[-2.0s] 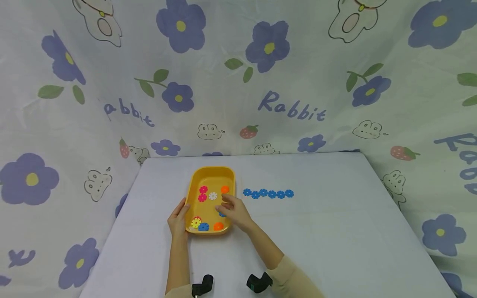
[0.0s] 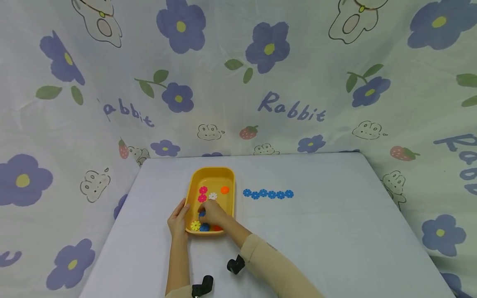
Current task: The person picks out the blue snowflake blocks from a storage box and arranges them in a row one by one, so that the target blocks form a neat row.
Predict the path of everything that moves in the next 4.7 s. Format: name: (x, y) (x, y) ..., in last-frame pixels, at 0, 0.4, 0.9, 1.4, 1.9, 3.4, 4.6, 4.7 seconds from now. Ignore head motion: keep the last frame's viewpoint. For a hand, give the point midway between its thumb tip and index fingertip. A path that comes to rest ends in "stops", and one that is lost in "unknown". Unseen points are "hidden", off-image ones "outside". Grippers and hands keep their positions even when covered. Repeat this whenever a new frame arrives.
blue snowflake block: (202, 214) (201, 202) (206, 196) (205, 195) (211, 191) (303, 189) (301, 193) (301, 193)
right hand: (192, 219) (194, 202) (199, 196) (197, 195) (205, 192) (301, 191) stops

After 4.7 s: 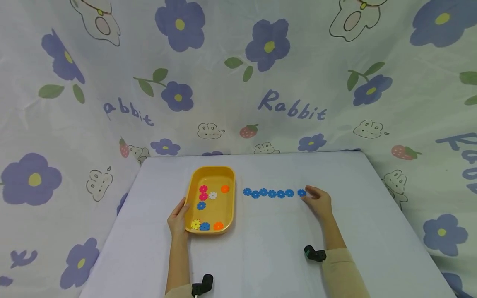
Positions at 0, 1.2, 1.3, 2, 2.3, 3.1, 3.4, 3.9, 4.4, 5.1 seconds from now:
blue snowflake block: (205, 226) (205, 226) (205, 226) (205, 226) (205, 226) (205, 226) (205, 226) (205, 226) (202, 227) (203, 206)
right hand: (302, 193) (299, 191) (295, 190) (239, 192) (220, 197) (195, 209) (195, 215) (193, 226) (195, 231) (193, 211)

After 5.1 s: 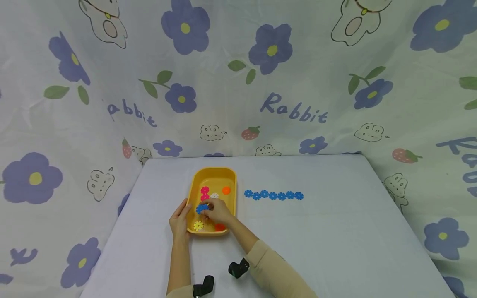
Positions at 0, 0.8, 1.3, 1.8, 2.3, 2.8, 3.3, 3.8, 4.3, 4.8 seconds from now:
blue snowflake block: (204, 207) (206, 201) (209, 197) (242, 189) (279, 183) (305, 187) (316, 194) (314, 195) stops
right hand: (194, 211) (198, 203) (202, 200) (235, 190) (274, 186) (302, 188) (312, 194) stops

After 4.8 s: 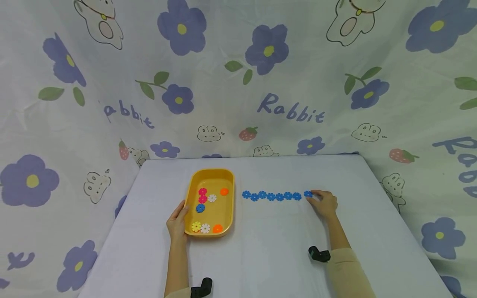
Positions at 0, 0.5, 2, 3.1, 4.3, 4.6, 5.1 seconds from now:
white snowflake block: (205, 228) (205, 228) (205, 228) (205, 228) (199, 218) (195, 215) (204, 207)
right hand: (308, 196) (306, 197) (285, 190) (196, 223) (188, 224) (189, 215) (199, 206)

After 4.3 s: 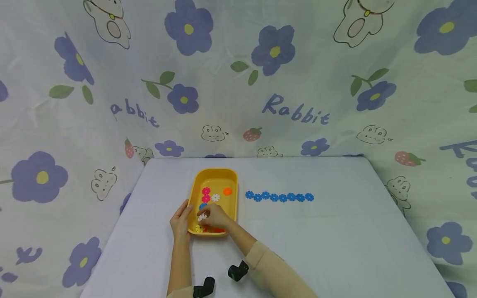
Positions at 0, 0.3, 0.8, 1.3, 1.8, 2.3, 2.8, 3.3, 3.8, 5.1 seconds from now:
white snowflake block: (202, 218) (199, 215) (207, 207) hidden hidden hidden hidden hidden hidden (209, 218)
right hand: (191, 223) (192, 214) (202, 206) (197, 218) (193, 216) (192, 210) (191, 215) (196, 211) (198, 207) (194, 197)

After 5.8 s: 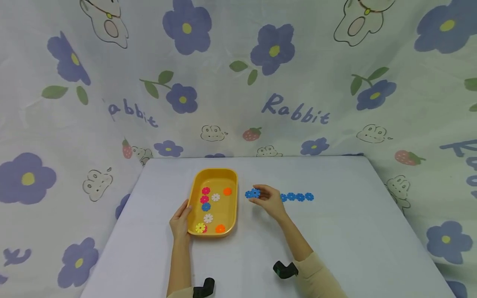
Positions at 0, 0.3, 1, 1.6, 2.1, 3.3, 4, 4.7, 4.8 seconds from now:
blue snowflake block: (255, 194) (285, 192) (321, 195) (322, 194) (319, 196) stops
right hand: (247, 194) (278, 193) (319, 196) (320, 195) (319, 196) (318, 199) (314, 195) (247, 194) (239, 195)

